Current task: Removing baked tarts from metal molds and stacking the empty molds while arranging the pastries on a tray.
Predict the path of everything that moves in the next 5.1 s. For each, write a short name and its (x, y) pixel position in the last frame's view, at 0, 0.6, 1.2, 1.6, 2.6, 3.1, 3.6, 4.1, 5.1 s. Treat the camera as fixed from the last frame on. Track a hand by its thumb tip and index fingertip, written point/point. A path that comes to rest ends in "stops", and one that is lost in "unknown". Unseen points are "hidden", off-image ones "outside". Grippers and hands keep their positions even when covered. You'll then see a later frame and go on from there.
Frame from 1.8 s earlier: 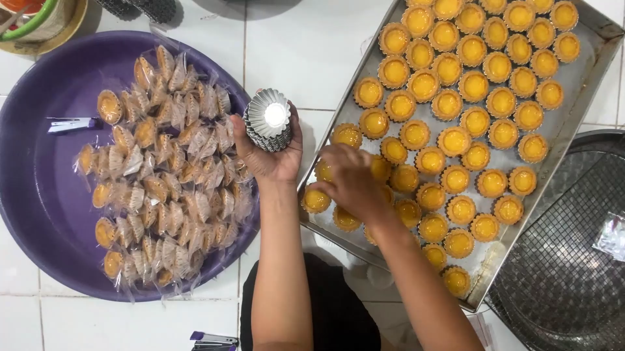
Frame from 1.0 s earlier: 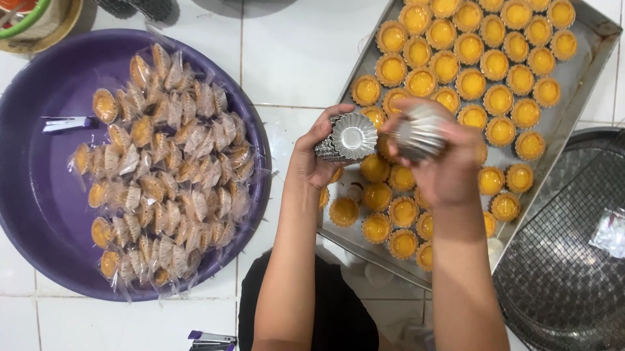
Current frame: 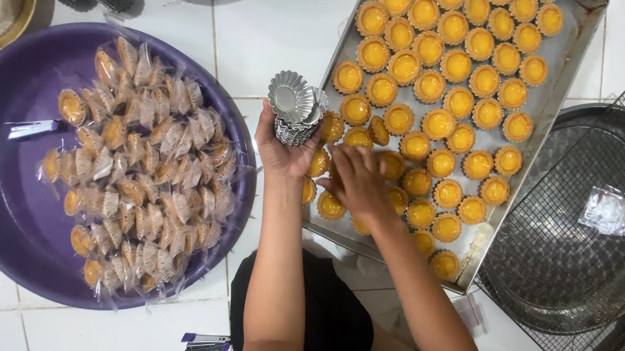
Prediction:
stack of fluted metal molds: (296, 110) (326, 120) (341, 139) (354, 133) (344, 123) (323, 131) (235, 99) (189, 18) (193, 23)
yellow egg tart: hidden (369, 190) (366, 125) (393, 121) (364, 190) hidden hidden hidden hidden
left hand: (267, 100)/(293, 99) (302, 109)/(316, 95) (343, 134)/(351, 115) (335, 131)/(357, 104) (319, 125)/(323, 100) (310, 119)/(330, 90) (169, 108)/(180, 79) (191, 118)/(206, 100) (378, 190)/(392, 185)
right hand: (319, 182)/(332, 151) (360, 206)/(366, 166) (345, 138)/(363, 94) (385, 129)/(386, 85) (359, 203)/(371, 171) (294, 162)/(305, 98) (212, 129)/(221, 63) (197, 46)/outside (381, 217)/(397, 192)

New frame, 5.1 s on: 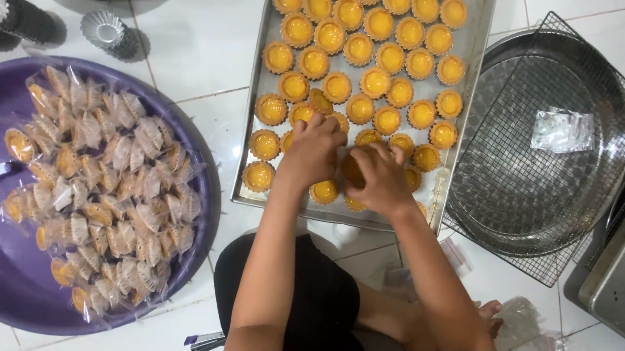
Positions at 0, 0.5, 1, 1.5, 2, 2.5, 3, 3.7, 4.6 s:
stack of fluted metal molds: hidden (355, 152) (301, 122) (341, 135) (351, 143) (339, 130) (358, 139) (395, 168) (368, 132)
yellow egg tart: (353, 171) (382, 143) (386, 172) hidden hidden hidden hidden hidden hidden
fluted metal mold: hidden hidden hidden (407, 173) (351, 143) hidden hidden hidden hidden
yellow egg tart: hidden hidden hidden hidden (403, 157) (414, 181) hidden hidden hidden
yellow egg tart: hidden hidden hidden hidden hidden hidden (413, 179) hidden (415, 216)
fluted metal mold: hidden hidden hidden hidden hidden hidden (412, 181) (446, 178) (368, 132)
left hand: (330, 157)/(342, 150) (354, 106)/(380, 120) (274, 84)/(311, 91) (333, 98)/(355, 108) (357, 106)/(373, 122) (332, 96)/(353, 106) (357, 105)/(377, 116) (405, 128)/(416, 152) (363, 99)/(385, 111)
right hand: (341, 183)/(349, 155) (391, 130)/(378, 119) (375, 172)/(396, 151) (424, 177)/(397, 156) (392, 145)/(402, 131) (403, 180)/(434, 166) (400, 185)/(426, 165) (469, 168)/(447, 153) (389, 221)/(405, 192)

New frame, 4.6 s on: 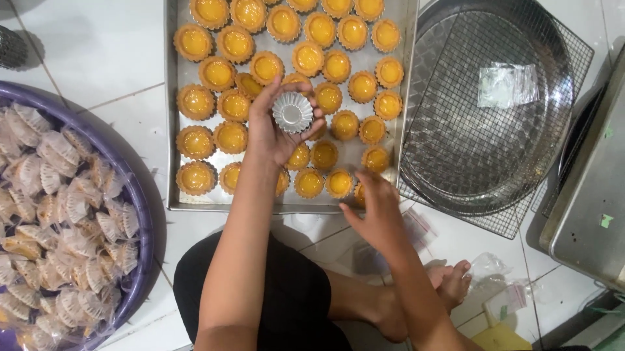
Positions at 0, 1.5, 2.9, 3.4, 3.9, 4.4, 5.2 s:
stack of fluted metal molds: (292, 112) (322, 144) (261, 116) (290, 136) (223, 109) (220, 113) (139, 111)
yellow egg tart: hidden hidden (306, 187) (329, 127) (265, 187) hidden hidden
fluted metal mold: hidden hidden hidden hidden hidden (297, 136) (139, 111)
left hand: (276, 75)/(307, 87) (322, 97)/(344, 127) (246, 75)/(274, 91) (282, 90)/(311, 113) (207, 70)/(234, 86) (204, 71)/(235, 91) (109, 81)/(135, 79)
right hand: (338, 202)/(350, 170) (400, 131)/(377, 126) (300, 199)/(300, 165) (338, 128)/(323, 125) (267, 204)/(256, 170) (305, 132)/(287, 119) (227, 204)/(215, 169)

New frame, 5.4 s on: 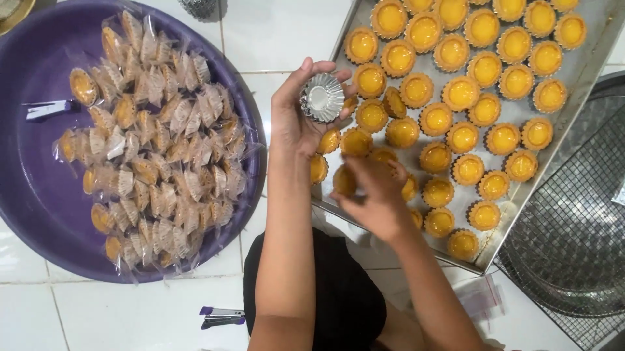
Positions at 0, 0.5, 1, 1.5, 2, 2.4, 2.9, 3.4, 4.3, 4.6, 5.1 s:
stack of fluted metal molds: (322, 98) (341, 112) (281, 94) (306, 95) (314, 99) (258, 97) (271, 91) (300, 88) (406, 106) (393, 95) (390, 98)
yellow egg tart: (347, 180) (406, 125) (307, 174) hidden hidden hidden hidden hidden hidden hidden hidden
fluted metal mold: hidden hidden hidden (393, 119) (315, 97) hidden hidden hidden hidden hidden hidden
yellow egg tart: hidden hidden hidden hidden (346, 101) (311, 175) (322, 172) (322, 172) hidden hidden hidden
fluted metal mold: hidden hidden hidden hidden hidden hidden hidden (434, 80) (432, 78) (393, 94) hidden
yellow egg tart: hidden hidden hidden hidden hidden hidden hidden (437, 75) (448, 75) stops
left hand: (317, 64)/(334, 68) (322, 63)/(358, 77) (243, 62)/(285, 71) (279, 57)/(313, 70) (286, 55)/(315, 69) (227, 73)/(252, 74) (247, 71)/(266, 69) (262, 58)/(301, 57) (393, 65)/(415, 72) (382, 63)/(402, 70) (381, 65)/(400, 72)
right hand: (340, 196)/(344, 157) (397, 132)/(402, 102) (309, 193)/(305, 158) (419, 119)/(391, 89) (314, 104)/(340, 55) (296, 188)/(304, 160) (394, 98)/(415, 66) (426, 85)/(439, 53) (461, 63)/(431, 49) (439, 45)/(461, 24) (482, 29)/(514, 4)

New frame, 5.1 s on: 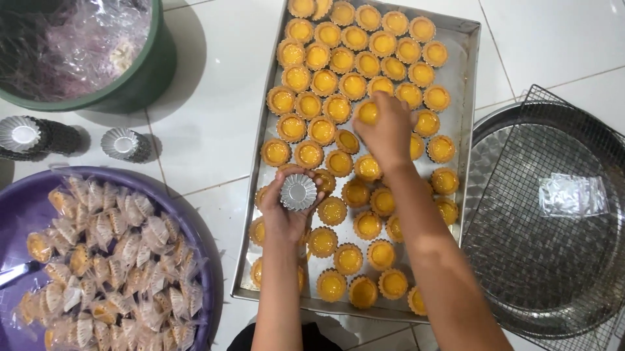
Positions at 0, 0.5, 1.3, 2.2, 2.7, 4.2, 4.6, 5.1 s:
stack of fluted metal molds: (298, 192) (303, 194) (303, 188) (296, 188) (324, 195) (380, 200) (369, 187) (385, 193)
yellow egg tart: (368, 113) (357, 125) (335, 149) hidden hidden hidden hidden hidden
fluted metal mold: (368, 115) (335, 164) (303, 185) hidden hidden hidden hidden hidden
yellow egg tart: hidden (393, 119) (393, 119) (382, 141) (351, 170) hidden hidden hidden
yellow egg tart: hidden hidden hidden hidden hidden hidden (445, 147) (437, 134)
fluted metal mold: hidden hidden hidden hidden hidden hidden (445, 149) (414, 180)
left hand: (281, 171)/(300, 169) (284, 168)/(305, 161) (280, 167)/(304, 168) (275, 169)/(295, 173) (307, 173)/(330, 174) (368, 173)/(387, 179) (353, 163)/(379, 166) (383, 167)/(395, 166)
right hand: (356, 120)/(372, 98) (346, 154)/(321, 150) (322, 143)/(326, 127) (382, 158)/(373, 123) (339, 174)/(341, 150) (423, 151)/(423, 154) (429, 158)/(453, 121) (433, 166)/(415, 161)

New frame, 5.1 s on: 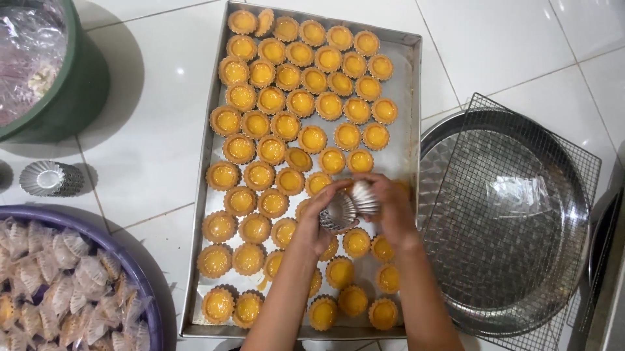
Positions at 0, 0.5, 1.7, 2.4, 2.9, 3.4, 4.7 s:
stack of fluted metal molds: (337, 212) (334, 203) (322, 199) (290, 190) (281, 191) (222, 193) (241, 191)
yellow egg tart: (385, 148) (376, 135) hidden hidden hidden hidden hidden
fluted metal mold: (364, 197) (336, 200) hidden hidden hidden hidden hidden
fluted metal mold: hidden hidden hidden (353, 138) (284, 187) hidden hidden
left hand: (332, 187)/(346, 182) (325, 187)/(337, 181) (309, 180)/(318, 173) (294, 182)/(297, 162) (256, 174)/(282, 160) (186, 191)/(226, 172) (217, 181)/(235, 166)
right hand: (380, 182)/(364, 177) (363, 150)/(384, 134) (375, 156)/(369, 155) (358, 139)/(348, 118) (324, 130)/(336, 122) (303, 136)/(316, 118) (284, 137)/(262, 129)

